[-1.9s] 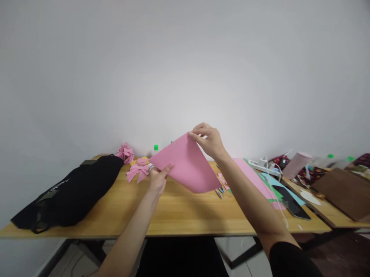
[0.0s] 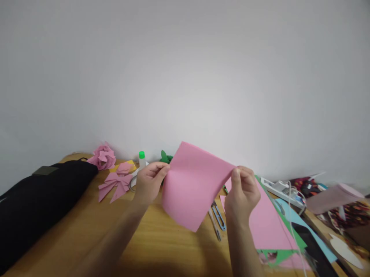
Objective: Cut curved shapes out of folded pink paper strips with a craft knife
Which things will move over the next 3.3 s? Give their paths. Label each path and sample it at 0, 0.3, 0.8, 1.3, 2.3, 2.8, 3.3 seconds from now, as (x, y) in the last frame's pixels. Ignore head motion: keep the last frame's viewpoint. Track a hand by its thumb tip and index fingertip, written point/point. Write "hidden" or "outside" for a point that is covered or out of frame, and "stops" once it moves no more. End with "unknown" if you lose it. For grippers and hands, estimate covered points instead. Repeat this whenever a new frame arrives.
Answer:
pink paper sheet: (193, 185) (197, 198) (194, 199) (178, 214) (171, 214) (179, 213) (189, 205)
left hand: (171, 167)/(167, 168) (183, 171)/(182, 172) (186, 169)/(187, 171) (188, 180)/(188, 188) (178, 178)/(177, 186) (189, 183)/(192, 186) (191, 181)/(195, 190)
right hand: (235, 169)/(232, 175) (245, 193)/(238, 195) (254, 201)/(249, 196) (199, 179)/(194, 184) (229, 167)/(226, 171) (209, 173)/(210, 182) (211, 171)/(214, 184)

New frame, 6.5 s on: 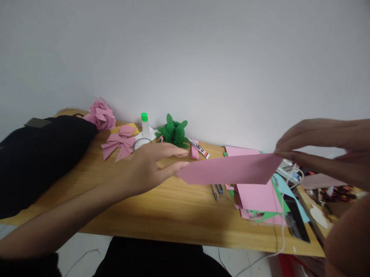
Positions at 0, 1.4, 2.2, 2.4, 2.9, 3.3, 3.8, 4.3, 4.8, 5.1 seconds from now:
pink paper sheet: (228, 169) (206, 211) (208, 231) (194, 213) (187, 206) (184, 198) (182, 191) (179, 208) (182, 212) (168, 206)
left hand: (183, 161)/(186, 157) (185, 193)/(185, 198) (209, 209)/(203, 212) (190, 199)/(186, 204) (182, 192)/(173, 201) (145, 186)/(143, 182) (165, 190)/(166, 184) (187, 196)/(177, 194) (176, 180)/(166, 189) (148, 180)/(148, 170)
right hand: (290, 155)/(283, 154) (238, 198)/(228, 205) (247, 216)/(238, 220) (278, 209)/(270, 212) (208, 187)/(201, 193) unknown

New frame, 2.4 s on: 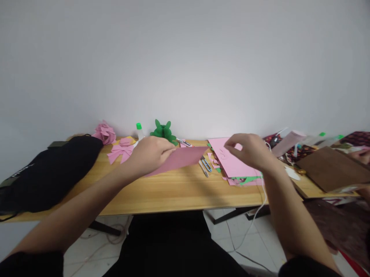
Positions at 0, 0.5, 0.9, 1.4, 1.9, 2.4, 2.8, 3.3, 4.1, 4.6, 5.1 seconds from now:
pink paper sheet: (178, 159) (176, 163) (175, 164) (175, 165) (173, 172) (177, 177) (168, 185) (170, 190) (169, 190) (167, 179) (166, 176)
left hand: (173, 148)/(173, 157) (170, 152)/(166, 161) (147, 165)/(145, 165) (160, 161)/(162, 164) (174, 157)/(170, 165) (168, 155)/(163, 167) (149, 169)/(148, 164) (164, 170)/(166, 166) (164, 171)/(167, 166) (163, 170)/(163, 165) (161, 170)/(163, 163)
right hand: (226, 146)/(224, 151) (186, 148)/(184, 155) unknown

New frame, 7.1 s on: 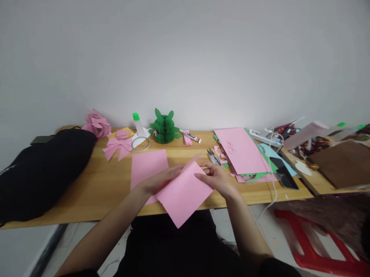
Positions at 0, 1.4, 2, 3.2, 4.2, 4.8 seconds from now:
pink paper sheet: (184, 192) (190, 210) (190, 212) (213, 206) (209, 205) (191, 186)
right hand: (196, 174)/(196, 168) (222, 173)/(222, 180) (226, 179)/(229, 187) (238, 167)/(239, 168) (242, 160)/(240, 162) (228, 162)/(227, 174)

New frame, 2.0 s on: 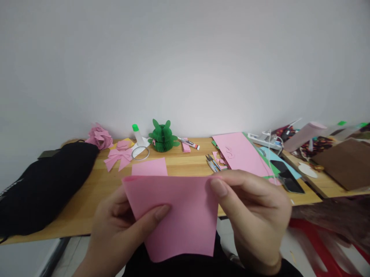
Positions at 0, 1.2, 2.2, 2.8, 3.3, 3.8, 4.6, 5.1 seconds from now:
pink paper sheet: (176, 215) (200, 210) (199, 210) (183, 192) (187, 192) (187, 187) (187, 183) (195, 175)
left hand: (165, 202)/(159, 191) (164, 174)/(161, 175) (171, 175)/(171, 185) (170, 172)/(171, 175) (163, 169)/(165, 171) (171, 172)/(172, 168) (168, 171)/(165, 170) (167, 162)/(172, 167)
right hand: (208, 182)/(210, 189) (226, 171)/(225, 171) (230, 164)/(227, 166) (216, 166)/(216, 178) (224, 167)/(223, 176) (227, 168)/(225, 177) (229, 170)/(225, 175) (241, 170)/(238, 174)

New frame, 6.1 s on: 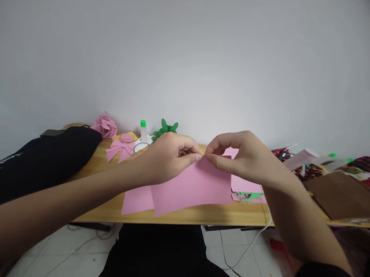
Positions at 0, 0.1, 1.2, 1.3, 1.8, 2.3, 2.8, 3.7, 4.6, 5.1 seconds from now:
pink paper sheet: (192, 185) (191, 185) (197, 183) (202, 179) (192, 184) (225, 182) (187, 206) (182, 182) (171, 183) (171, 184)
left hand: (200, 155)/(202, 163) (200, 155)/(201, 161) (188, 155)/(186, 162) (175, 155)/(174, 162) (206, 156)/(209, 159) (162, 156)/(161, 164) (191, 172)/(181, 181) (180, 175)/(181, 166) (163, 173)/(168, 169) (162, 173)/(169, 168)
right hand: (211, 157)/(208, 164) (212, 157)/(208, 164) (224, 149)/(227, 160) (231, 149)/(234, 160) (220, 153)/(218, 162) (257, 155)/(259, 165) (232, 161)/(234, 169) (181, 170)/(186, 181) (190, 170)/(191, 175) (190, 175)/(191, 183)

